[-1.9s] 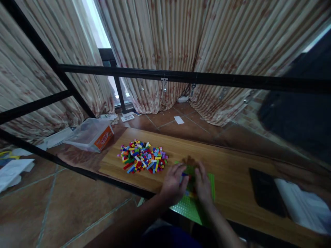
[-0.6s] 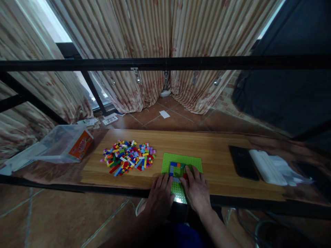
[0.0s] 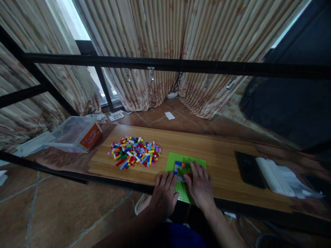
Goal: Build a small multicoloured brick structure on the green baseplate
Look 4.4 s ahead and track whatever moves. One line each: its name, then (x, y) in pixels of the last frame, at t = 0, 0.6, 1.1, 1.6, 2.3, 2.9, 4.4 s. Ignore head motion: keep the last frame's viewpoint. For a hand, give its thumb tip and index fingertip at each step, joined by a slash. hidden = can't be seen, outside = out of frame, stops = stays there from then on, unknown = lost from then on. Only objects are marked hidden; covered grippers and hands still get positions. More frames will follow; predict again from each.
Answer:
green baseplate: (185, 177) (185, 176) (185, 176) (185, 169) stops
left hand: (177, 193)/(178, 177) (179, 194)/(178, 177) (177, 190)/(178, 172) (173, 182)/(171, 164) (160, 181)/(163, 168) (130, 165)/(129, 159) (164, 192)/(166, 188)
right hand: (185, 175)/(191, 164) (181, 176)/(186, 165) (188, 185)/(196, 171) (184, 176)/(189, 164) (175, 179)/(181, 165) (176, 179)/(181, 165) (165, 192)/(164, 188)

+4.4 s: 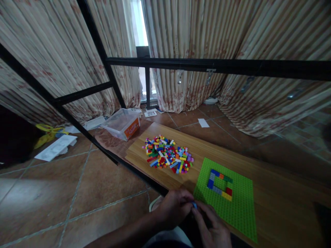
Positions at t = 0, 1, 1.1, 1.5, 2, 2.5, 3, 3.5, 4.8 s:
small light blue brick: (195, 205) (191, 183) (191, 181) (190, 174) stops
small orange brick: hidden hidden hidden hidden hidden (178, 176) (183, 182) (185, 186) hidden
left hand: (192, 209)/(196, 206) (173, 178)/(178, 177) (173, 174)/(178, 173) (162, 164)/(165, 158) (150, 148)/(154, 145) (178, 177)/(180, 172) (187, 187)/(187, 183) (187, 187)/(184, 184) (164, 151)/(169, 150)
right hand: (195, 211)/(193, 205) (193, 184)/(191, 184) (191, 178)/(190, 178) (190, 177)/(189, 174) (190, 184)/(187, 181) (184, 180)/(185, 171) (187, 185)/(185, 181) (188, 187)/(185, 184) (177, 157)/(174, 159)

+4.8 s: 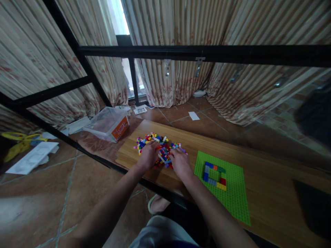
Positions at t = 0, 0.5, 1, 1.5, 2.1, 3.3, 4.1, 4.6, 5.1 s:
long red brick: hidden hidden hidden (147, 156) (181, 183) (189, 167) stops
small dark green brick: hidden hidden hidden (141, 151) (170, 176) (170, 179) (177, 169) (181, 179) (215, 186)
small dark green brick: hidden hidden hidden (141, 153) (172, 179) (169, 180) (167, 171) (165, 175) (172, 169)
left hand: (157, 149)/(162, 148) (142, 153)/(148, 148) (146, 159)/(146, 155) (147, 158)/(144, 152) (177, 180)/(178, 184) (173, 184)/(173, 179) (172, 174)/(171, 168) (169, 178)/(169, 172) (174, 172)/(176, 168)
right hand: (171, 155)/(168, 156) (184, 172)/(180, 171) (186, 192)/(183, 189) (184, 192)/(182, 188) (180, 192)/(178, 179) (171, 175)/(168, 171) (181, 166)/(179, 167) (184, 174)/(183, 173) (211, 186)/(213, 179)

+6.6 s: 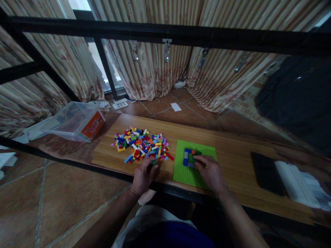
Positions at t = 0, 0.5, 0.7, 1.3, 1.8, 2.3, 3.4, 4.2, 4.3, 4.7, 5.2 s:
small dark green brick: (154, 163) (155, 162) (155, 162) (155, 162) (156, 162) (156, 162) (184, 156) hidden hidden hidden hidden
left hand: (156, 166)/(156, 161) (156, 166)/(156, 161) (156, 166)/(157, 161) (157, 166)/(157, 162) (156, 166)/(156, 161) (159, 166)/(159, 162) (185, 159)/(188, 152) (190, 163)/(191, 155) (190, 163)/(191, 155) stops
right hand: (198, 162)/(193, 158) (192, 161)/(191, 159) (194, 160)/(192, 159) (191, 159)/(190, 157) (190, 159)/(190, 158) (197, 161)/(195, 156) (196, 156)/(193, 152) (197, 152)/(199, 149) (196, 152)/(198, 150) stops

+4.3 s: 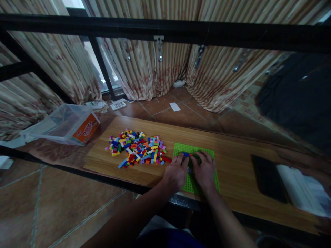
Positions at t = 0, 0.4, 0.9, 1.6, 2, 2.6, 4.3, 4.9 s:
left hand: (187, 168)/(188, 159) (187, 170)/(188, 158) (186, 171)/(187, 158) (194, 184)/(192, 163) (196, 187)/(192, 163) (198, 189)/(197, 168) (144, 149)/(145, 142) (157, 151)/(158, 148)
right hand: (193, 156)/(195, 153) (193, 156)/(193, 153) (193, 156)/(193, 151) (219, 168)/(217, 164) stops

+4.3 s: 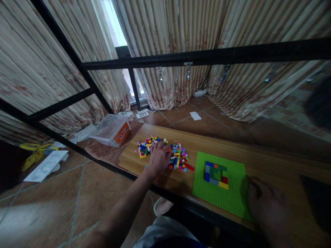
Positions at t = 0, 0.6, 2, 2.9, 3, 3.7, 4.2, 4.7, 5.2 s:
left hand: (168, 153)/(169, 147) (181, 156)/(182, 153) (219, 173)/(218, 163) (220, 175)/(213, 157) (220, 175)/(213, 157) (215, 169)/(212, 159) (215, 170)/(212, 158) (214, 167)/(212, 159) (215, 175)/(212, 161)

